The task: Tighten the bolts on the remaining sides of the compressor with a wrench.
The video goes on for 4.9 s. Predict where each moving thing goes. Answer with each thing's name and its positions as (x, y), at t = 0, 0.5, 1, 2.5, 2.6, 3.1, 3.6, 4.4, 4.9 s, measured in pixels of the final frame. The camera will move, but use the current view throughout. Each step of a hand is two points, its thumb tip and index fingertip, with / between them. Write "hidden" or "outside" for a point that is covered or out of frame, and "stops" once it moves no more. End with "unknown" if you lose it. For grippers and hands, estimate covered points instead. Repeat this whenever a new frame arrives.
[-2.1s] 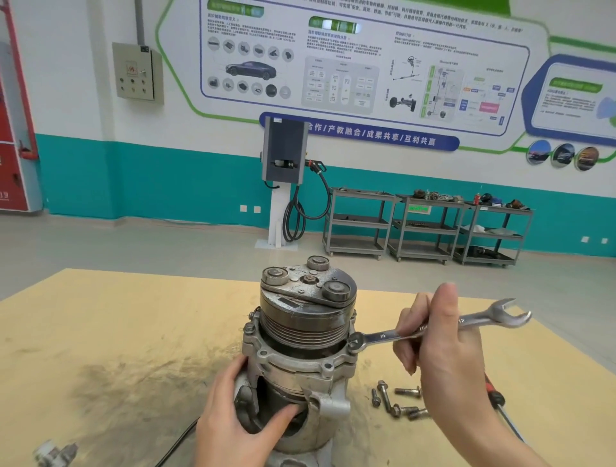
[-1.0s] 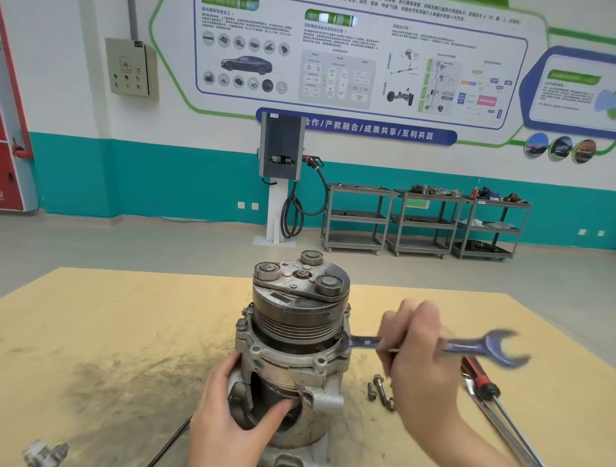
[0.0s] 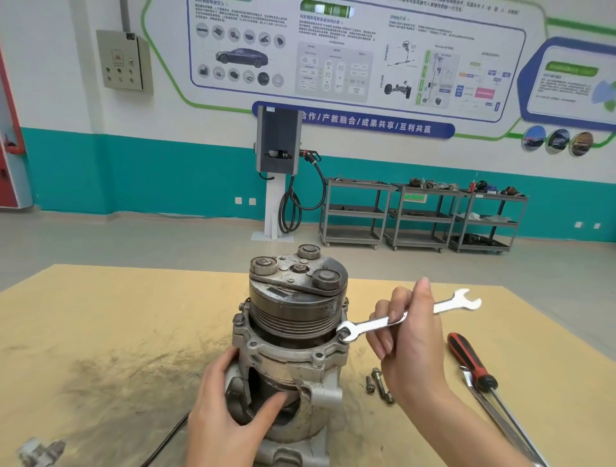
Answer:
silver open-end wrench: (409, 315) (384, 297) (426, 345) (349, 404) (353, 374) (409, 279) (377, 295) (391, 305) (378, 302)
right hand: (418, 275)/(393, 321) (383, 257)/(376, 298) (422, 303)/(400, 346) (283, 355)/(346, 366) (284, 346)/(344, 363) (415, 230)/(384, 292) (378, 252)/(371, 301) (391, 271)/(383, 308) (371, 264)/(366, 306)

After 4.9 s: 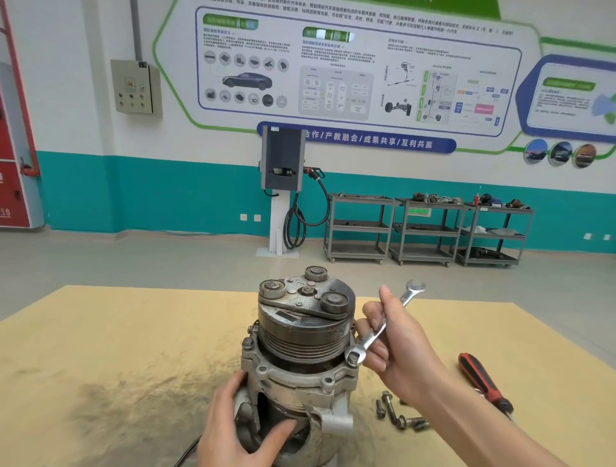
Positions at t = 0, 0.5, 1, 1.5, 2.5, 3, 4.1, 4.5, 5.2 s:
silver open-end wrench: (386, 324) (400, 394) (420, 313) (402, 322) (390, 387) (397, 329) (469, 393) (434, 399) (436, 450)
left hand: (306, 432)/(252, 371) (304, 435)/(255, 372) (304, 428)/(251, 370) (299, 432)/(246, 368) (305, 435)/(255, 365) (303, 433)/(253, 372) (305, 427)/(255, 367) (303, 432)/(254, 368) (316, 441)/(266, 384)
right hand: (378, 285)/(374, 327) (373, 331)/(368, 376) (407, 277)/(390, 330) (389, 285)/(389, 328) (375, 357)/(381, 391) (390, 297)/(389, 333) (443, 330)/(403, 377) (401, 362)/(425, 428) (407, 448)/(432, 443)

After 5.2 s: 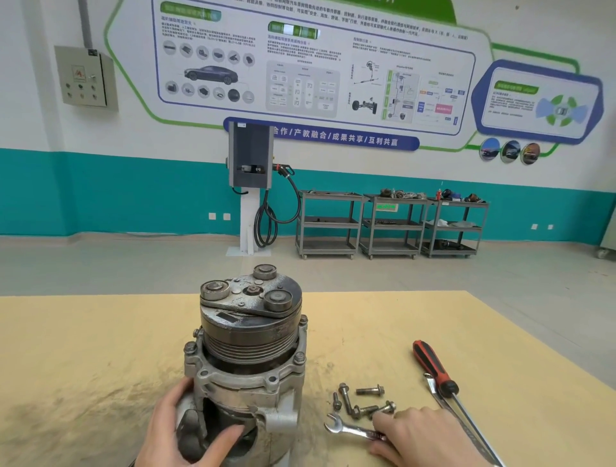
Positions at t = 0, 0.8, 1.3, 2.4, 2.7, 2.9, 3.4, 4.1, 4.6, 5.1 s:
metal compressor with pulley and cable: (247, 374) (251, 375) (253, 379) (255, 370) (260, 371) (259, 372) (272, 363) (267, 366) stops
short steel bolt: (336, 401) (336, 401) (336, 401) (367, 409) (358, 367) (316, 338) (324, 319) (307, 351) hidden hidden
left hand: (267, 442)/(215, 389) (258, 437)/(200, 379) (254, 437)/(195, 375) (271, 458)/(193, 359) (264, 450)/(202, 372) (263, 446)/(199, 371) (294, 432)/(219, 377) (256, 436)/(211, 374) (249, 429)/(216, 377) (247, 423)/(219, 375)
right hand: (359, 438)/(383, 430) (392, 382)/(389, 371) (341, 397)/(337, 380) (363, 410)/(358, 413) (357, 354)/(353, 371) (323, 326)/(315, 338) (323, 298)/(318, 321) (304, 341)/(303, 349) (294, 347)/(308, 356) (290, 356)/(320, 360)

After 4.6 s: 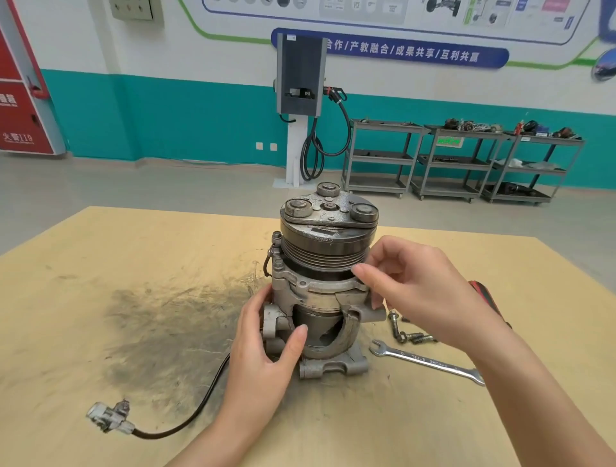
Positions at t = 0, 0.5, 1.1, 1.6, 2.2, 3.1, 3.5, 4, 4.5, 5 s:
right hand: (353, 267)/(365, 277) (352, 273)/(377, 282) (350, 275)/(376, 279) (348, 274)/(378, 283) (353, 278)/(377, 278) (357, 269)/(371, 273) (353, 278)/(388, 283) (362, 272)/(377, 276) (363, 271)/(371, 273) (362, 271)/(369, 275)

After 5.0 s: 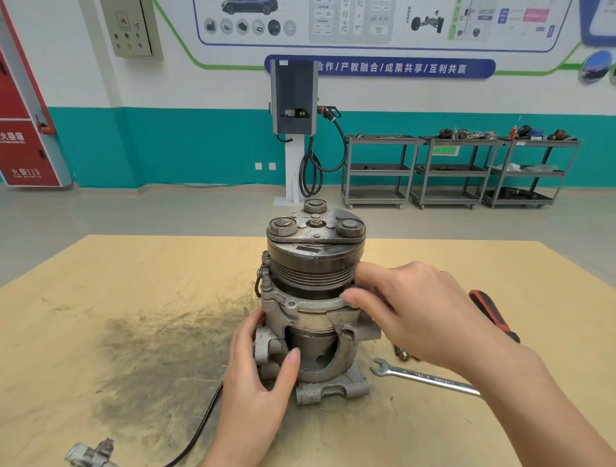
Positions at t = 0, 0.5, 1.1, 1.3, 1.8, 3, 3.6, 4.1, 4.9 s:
silver open-end wrench: (429, 380) (429, 380) (433, 381) (431, 380) (444, 353) (395, 262) (413, 270) (425, 278) (378, 346)
right hand: (350, 289)/(361, 291) (343, 282)/(367, 293) (426, 368)/(418, 360) (432, 373)/(431, 370) (446, 356)/(454, 358) (396, 256)/(390, 256) (416, 265)/(411, 262) (429, 272)/(421, 269) (358, 316)/(368, 326)

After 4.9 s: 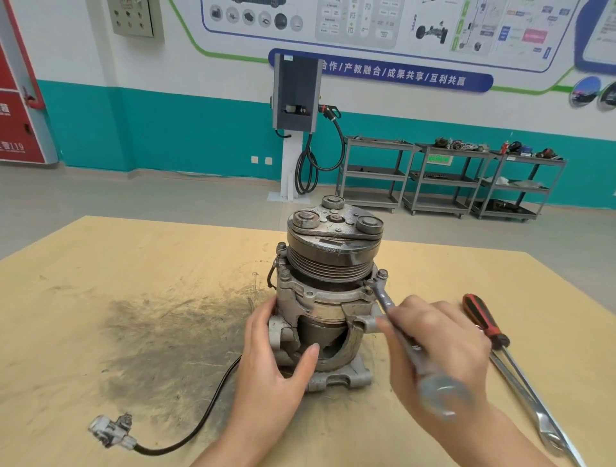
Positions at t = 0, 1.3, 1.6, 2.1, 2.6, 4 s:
silver open-end wrench: (404, 332) (442, 252) (417, 253) (402, 254) (395, 254) (442, 358)
right hand: (381, 305)/(389, 315) (455, 235)/(428, 251) (424, 232)/(408, 250) (406, 232)/(396, 250) (398, 233)/(389, 248) (429, 348)/(447, 364)

